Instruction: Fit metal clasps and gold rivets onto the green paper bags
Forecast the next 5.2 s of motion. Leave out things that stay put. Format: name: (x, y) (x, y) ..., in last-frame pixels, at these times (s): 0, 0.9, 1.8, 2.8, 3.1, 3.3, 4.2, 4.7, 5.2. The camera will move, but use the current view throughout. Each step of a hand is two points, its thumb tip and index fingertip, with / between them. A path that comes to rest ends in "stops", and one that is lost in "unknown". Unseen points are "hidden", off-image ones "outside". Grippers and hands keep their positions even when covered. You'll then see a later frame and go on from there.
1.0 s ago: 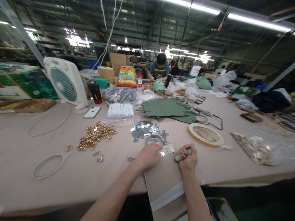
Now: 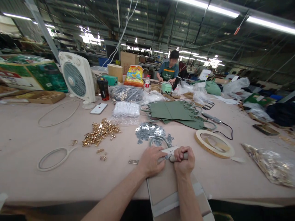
grey cylindrical hand tool: (178, 157) (173, 158) (172, 155) (168, 151) (166, 150) (175, 149) (167, 149) (172, 152) (169, 151)
left hand: (164, 161)/(168, 156) (164, 161)/(167, 157) (163, 161)/(167, 157) (163, 161)/(166, 158) (164, 162)/(164, 155) (166, 163)/(165, 152) (166, 161)/(164, 154) (169, 168)/(164, 153) (169, 168)/(164, 155)
right hand: (189, 149)/(183, 154) (181, 150)/(176, 155) (175, 145)/(171, 151) (168, 142)/(165, 149) (165, 141)/(165, 149) (181, 137)/(177, 143) (162, 139)/(163, 148) (176, 141)/(173, 150) (169, 140)/(169, 149)

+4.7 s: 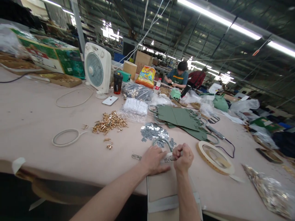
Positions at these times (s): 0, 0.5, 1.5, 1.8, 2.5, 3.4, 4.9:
grey cylindrical hand tool: (178, 155) (174, 153) (176, 164) (173, 163) (166, 154) (169, 152) (182, 168)
left hand: (171, 169)/(168, 155) (170, 169)/(167, 156) (165, 159)/(168, 153) (165, 159)/(168, 153) (165, 162)/(166, 156) (168, 169)/(165, 157) (162, 156)/(164, 146)
right hand: (183, 145)/(179, 153) (177, 142)/(175, 151) (187, 157)/(182, 162) (183, 157)/(177, 163) (163, 146)/(163, 153) (168, 144)/(168, 153) (196, 160)/(189, 165)

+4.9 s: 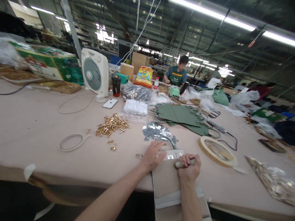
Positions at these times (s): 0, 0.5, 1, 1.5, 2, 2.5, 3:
grey cylindrical hand tool: (185, 163) (185, 166) (165, 166) (161, 160) (166, 155) (158, 155) (159, 156)
left hand: (165, 153)/(166, 143) (156, 160)/(159, 154) (156, 159)/(159, 154) (155, 159)/(159, 158) (158, 169)/(160, 157) (157, 169)/(158, 160) (157, 171)/(158, 160)
right hand: (199, 155)/(192, 160) (198, 159)/(193, 162) (177, 156)/(170, 162) (167, 151)/(162, 157) (173, 144)/(168, 149) (163, 141)/(159, 148) (164, 144)/(160, 153)

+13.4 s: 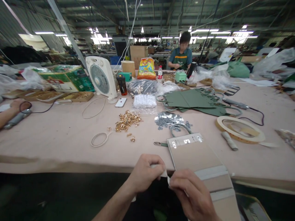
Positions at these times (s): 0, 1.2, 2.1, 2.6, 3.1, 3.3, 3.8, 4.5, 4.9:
long whitish tape strip: (163, 173) (161, 159) (160, 157) (161, 156) (141, 197) (141, 196) (139, 199) (145, 169) (147, 171)
left hand: (163, 166)/(164, 172) (164, 153)/(162, 160) (164, 152)/(162, 160) (163, 151)/(164, 154) (158, 162)/(159, 145) (156, 164)/(159, 145) (158, 163)/(162, 157) (154, 150)/(155, 153) (156, 151)/(157, 153)
right hand: (177, 187)/(172, 190) (202, 136)/(202, 139) (199, 140)/(198, 135) (197, 134)/(195, 134) (187, 139)/(185, 136) (163, 159)/(158, 154) (161, 159)/(159, 162) (183, 151)/(181, 152) (189, 137)/(189, 141)

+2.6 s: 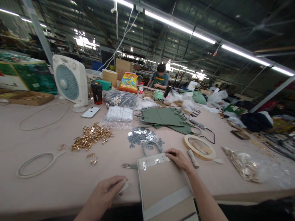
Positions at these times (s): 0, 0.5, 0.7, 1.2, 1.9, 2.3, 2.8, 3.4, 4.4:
long whitish tape strip: (124, 187) outside outside outside (96, 213) (98, 216) (99, 211) (102, 210) outside
left hand: (126, 181)/(128, 183) (118, 197)/(125, 170) (116, 200)/(125, 171) (118, 198)/(126, 188) (115, 179)/(117, 183) (117, 181)/(119, 184) (117, 180)/(119, 183) (113, 178)/(118, 179) (116, 196)/(124, 172)
right hand: (166, 155)/(165, 154) (155, 162)/(155, 157) (125, 192)/(119, 185) (122, 192)/(119, 196) (149, 179)/(146, 180) (157, 159)/(158, 163) (156, 160)/(157, 164) (156, 155)/(154, 156) (121, 192)/(116, 194)

